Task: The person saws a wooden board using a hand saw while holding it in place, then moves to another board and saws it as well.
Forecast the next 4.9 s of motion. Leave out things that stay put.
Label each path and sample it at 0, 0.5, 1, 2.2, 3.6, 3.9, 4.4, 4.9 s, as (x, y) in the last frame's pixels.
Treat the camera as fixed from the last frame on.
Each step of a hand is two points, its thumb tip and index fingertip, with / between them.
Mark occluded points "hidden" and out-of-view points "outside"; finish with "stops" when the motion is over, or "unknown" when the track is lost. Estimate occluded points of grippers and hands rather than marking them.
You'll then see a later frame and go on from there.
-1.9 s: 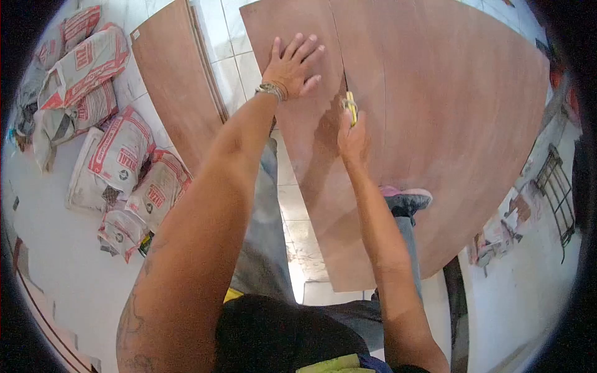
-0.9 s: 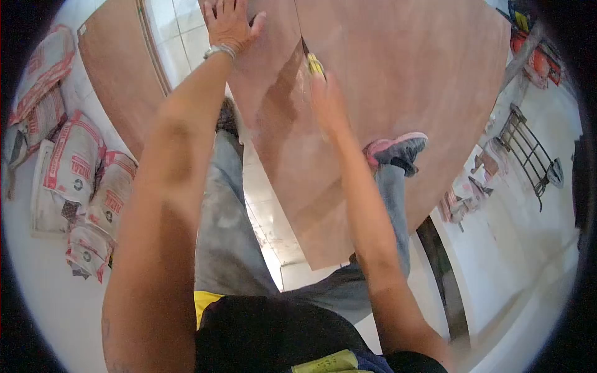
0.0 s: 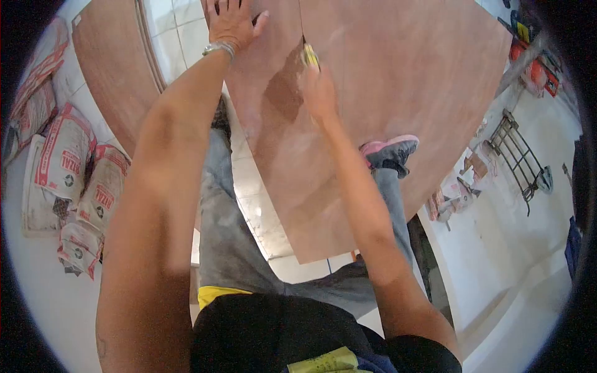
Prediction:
hand saw with yellow handle: (309, 53) (314, 72) (329, 134) (324, 127) (308, 60) (324, 128) (307, 61) (313, 81)
right hand: (308, 67)/(314, 68) (315, 93)/(318, 95) (336, 168)/(339, 158) (329, 153)/(332, 154) (308, 75)/(310, 82) (328, 157)/(333, 151) (309, 69)/(314, 75) (316, 103)/(321, 104)

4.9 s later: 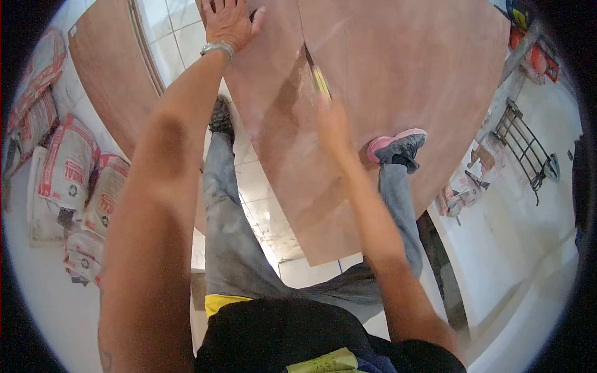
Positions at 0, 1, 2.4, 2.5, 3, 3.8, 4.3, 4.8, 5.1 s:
hand saw with yellow handle: (316, 75) (333, 69) (407, 145) (418, 133) (445, 97) outside outside outside outside
large brown plywood sheet: (358, 86) (332, 94) (386, 91) (391, 86) (388, 78) (400, 57) stops
left hand: (259, 10)/outside (182, 102)/(182, 97) outside outside outside outside outside outside outside
right hand: (321, 98)/(325, 99) (342, 71)/(336, 78) (420, 178)/(402, 181) (434, 169)/(415, 170) (456, 139)/(438, 136) outside/(390, 9) outside/(388, 3) (393, 1)/(386, 10) outside

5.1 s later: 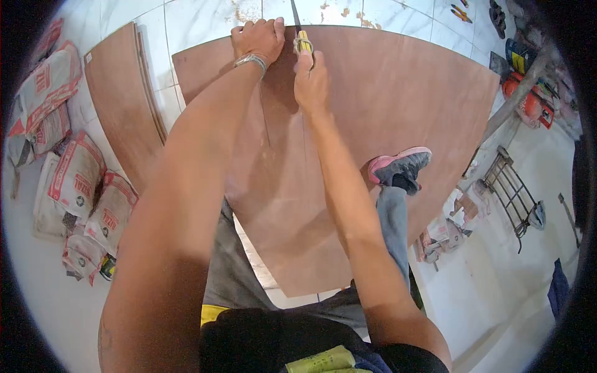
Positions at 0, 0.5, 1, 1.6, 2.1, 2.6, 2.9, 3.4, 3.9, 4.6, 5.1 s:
hand saw with yellow handle: (302, 39) (316, 102) (314, 95) (303, 41) (296, 17) (296, 12) (306, 60) (295, 11) (296, 23) (296, 17) (298, 32)
large brown plywood sheet: (345, 140) (318, 144) (313, 143) (312, 142) (311, 138) (338, 127) (344, 135) (310, 139) stops
left hand: (281, 22)/(271, 29) (259, 18)/(248, 32) (260, 21)/(249, 37) (261, 21)/(247, 37) (262, 21)/(250, 37) (263, 17)/(250, 33) (261, 22)/(249, 37) (264, 19)/(252, 36) (262, 24)/(252, 38) (261, 20)/(252, 34) (263, 25)/(250, 39)
right hand: (303, 53)/(306, 59) (323, 125)/(323, 127) (322, 126)/(321, 126) (311, 64)/(312, 70) (300, 28)/(301, 37) (299, 25)/(299, 31) (311, 87)/(314, 88) (296, 19)/(297, 28) (299, 38)/(302, 43) (298, 29)/(299, 42) (298, 53)/(301, 55)

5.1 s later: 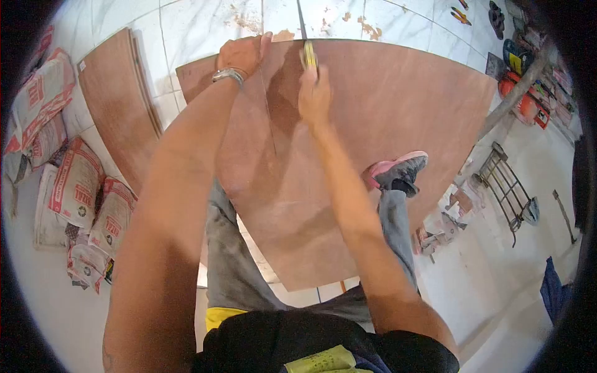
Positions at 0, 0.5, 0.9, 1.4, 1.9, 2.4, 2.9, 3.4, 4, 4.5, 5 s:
hand saw with yellow handle: (308, 48) (319, 91) (304, 34) (305, 32) (317, 95) (313, 63) (307, 40) (304, 29) (310, 54) (311, 57) (310, 47)
right hand: (309, 71)/(310, 72) (326, 125)/(327, 120) (307, 47)/(309, 52) (307, 43)/(308, 48) (325, 128)/(328, 117) (320, 88)/(322, 89) (309, 58)/(314, 63) (307, 37)/(311, 42) (311, 79)/(316, 83) (311, 83)/(319, 81) (308, 70)/(313, 76)

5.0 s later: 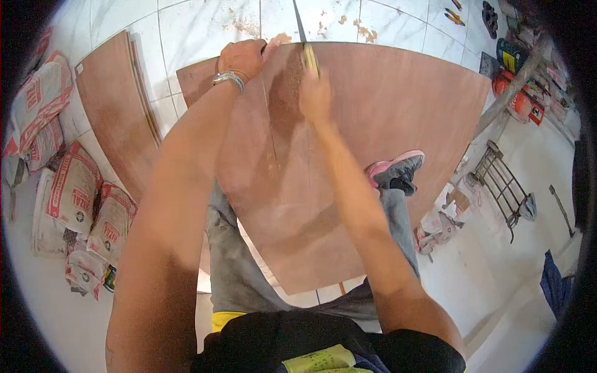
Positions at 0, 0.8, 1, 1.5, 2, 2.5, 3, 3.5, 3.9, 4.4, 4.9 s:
hand saw with yellow handle: (308, 50) (323, 146) (305, 38) (308, 57) (303, 58) (306, 59) (329, 119) (333, 136) (303, 46) (305, 50) (306, 56)
large brown plywood sheet: (315, 157) (316, 153) (313, 153) (313, 153) (340, 150) (346, 158) (346, 144) (342, 140) (324, 146) (320, 148) (316, 148)
left hand: (278, 46)/(261, 55) (278, 45)/(260, 51) (276, 43)/(259, 51) (279, 40)/(259, 49) (266, 39)/(256, 44) (269, 30)/(263, 36) (279, 35)/(268, 48) stops
right hand: (307, 72)/(311, 79) (322, 163)/(326, 148) (305, 54)/(311, 60) (308, 73)/(312, 77) (301, 77)/(310, 85) (306, 75)/(313, 78) (338, 144)/(336, 144) (343, 169)/(341, 161) (308, 60)/(307, 68) (307, 64)/(308, 71) (307, 71)/(311, 75)

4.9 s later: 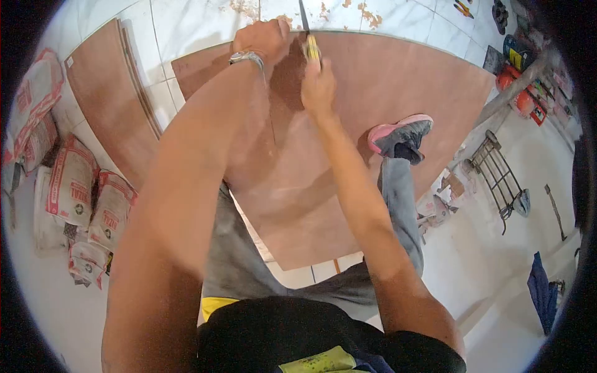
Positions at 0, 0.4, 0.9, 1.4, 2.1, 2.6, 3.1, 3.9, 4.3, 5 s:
hand saw with yellow handle: (311, 44) (331, 131) (327, 124) (311, 29) (328, 119) (316, 49) (314, 52) (334, 144) (316, 66) (314, 41)
right hand: (312, 61)/(315, 64) (333, 153)/(335, 146) (333, 153)/(336, 144) (318, 38)/(318, 48) (335, 146)/(334, 143) (321, 70)/(322, 76) (316, 70)/(318, 74) (338, 173)/(336, 167) (316, 82)/(320, 87) (316, 59)/(318, 61)

